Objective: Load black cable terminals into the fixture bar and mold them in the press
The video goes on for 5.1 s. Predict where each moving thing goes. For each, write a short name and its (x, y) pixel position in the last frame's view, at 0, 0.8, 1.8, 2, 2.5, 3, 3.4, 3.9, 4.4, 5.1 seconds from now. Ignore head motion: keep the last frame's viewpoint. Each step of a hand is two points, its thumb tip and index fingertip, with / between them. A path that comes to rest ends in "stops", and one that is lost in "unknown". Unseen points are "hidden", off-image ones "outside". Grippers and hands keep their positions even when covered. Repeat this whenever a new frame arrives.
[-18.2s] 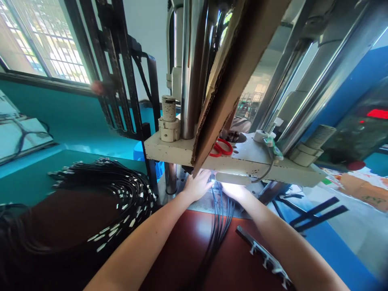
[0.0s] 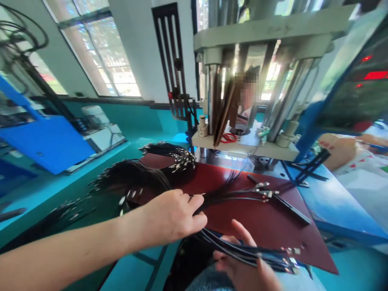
long metal fixture bar: (280, 200) (280, 200) (278, 199) (287, 204) (282, 198) (273, 193) (284, 198) (278, 193) (281, 197) (276, 197)
bunch of black cables with metal terminals: (188, 225) (226, 197) (226, 199) (228, 201) (228, 205) (228, 205) (228, 200) (227, 200) (228, 196) (228, 193)
left hand: (189, 216)/(194, 221) (273, 222)/(268, 224) (272, 207)/(268, 208) (273, 211)/(268, 212) (274, 215)/(271, 219) (275, 216)/(272, 222) (277, 208)/(274, 211) (276, 208)/(273, 211) (277, 200)/(271, 203) (277, 203)/(268, 206)
right hand: (248, 246)/(229, 222) (290, 207)/(284, 191) (297, 226)/(297, 225) (291, 215)/(290, 221) (289, 211)/(277, 214) (279, 209)/(270, 211) (291, 211)/(279, 214) (285, 209)/(273, 210) (286, 209)/(276, 213) (285, 210)/(279, 201)

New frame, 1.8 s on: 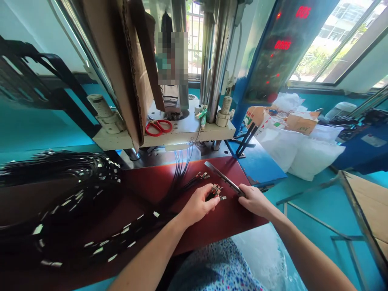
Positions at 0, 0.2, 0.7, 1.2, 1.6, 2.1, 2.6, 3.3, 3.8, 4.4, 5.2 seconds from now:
long metal fixture bar: (226, 179) (233, 183) (228, 182) (221, 179) (230, 180) (224, 177) (227, 180) (223, 181) (217, 178) (224, 182) (224, 182)
bunch of black cables with metal terminals: (170, 213) (173, 216) (175, 217) (174, 217) (173, 212) (173, 211) (171, 209) (172, 205) (169, 204) (170, 204) (166, 201)
left hand: (221, 198)/(218, 199) (222, 202)/(218, 204) (224, 203)/(222, 208) (225, 204)/(223, 210) (225, 196)/(224, 198) (224, 194)/(222, 198) (225, 188)/(220, 192) (225, 190)/(217, 197) (222, 193)/(216, 198) (219, 185)/(214, 189) (214, 172)/(216, 179)
right hand: (242, 197)/(242, 197) (237, 193)/(237, 199) (236, 193)/(226, 199) (227, 194)/(221, 198) (236, 192)/(228, 197) (232, 193)/(223, 195) (233, 192)/(225, 198) (232, 194)/(226, 183) (225, 196)/(222, 183) (232, 195)/(227, 183) (231, 193)/(226, 183)

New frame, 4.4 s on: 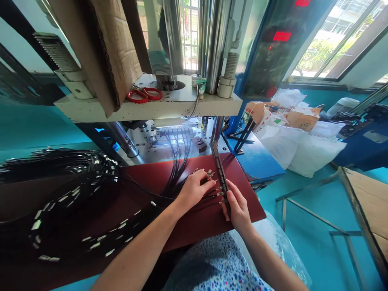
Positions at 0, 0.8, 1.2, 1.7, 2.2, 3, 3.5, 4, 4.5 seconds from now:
bunch of black cables with metal terminals: (166, 200) (163, 197) (165, 198) (163, 199) (161, 198) (157, 194) (162, 197) (156, 197) (164, 199)
left hand: (215, 181)/(211, 185) (211, 168)/(213, 175) (215, 175)/(212, 181) (212, 174)/(208, 180) (209, 168)/(206, 173) (200, 162)/(202, 167) (207, 164)/(206, 169) (206, 165)/(204, 172) (210, 190)/(209, 181)

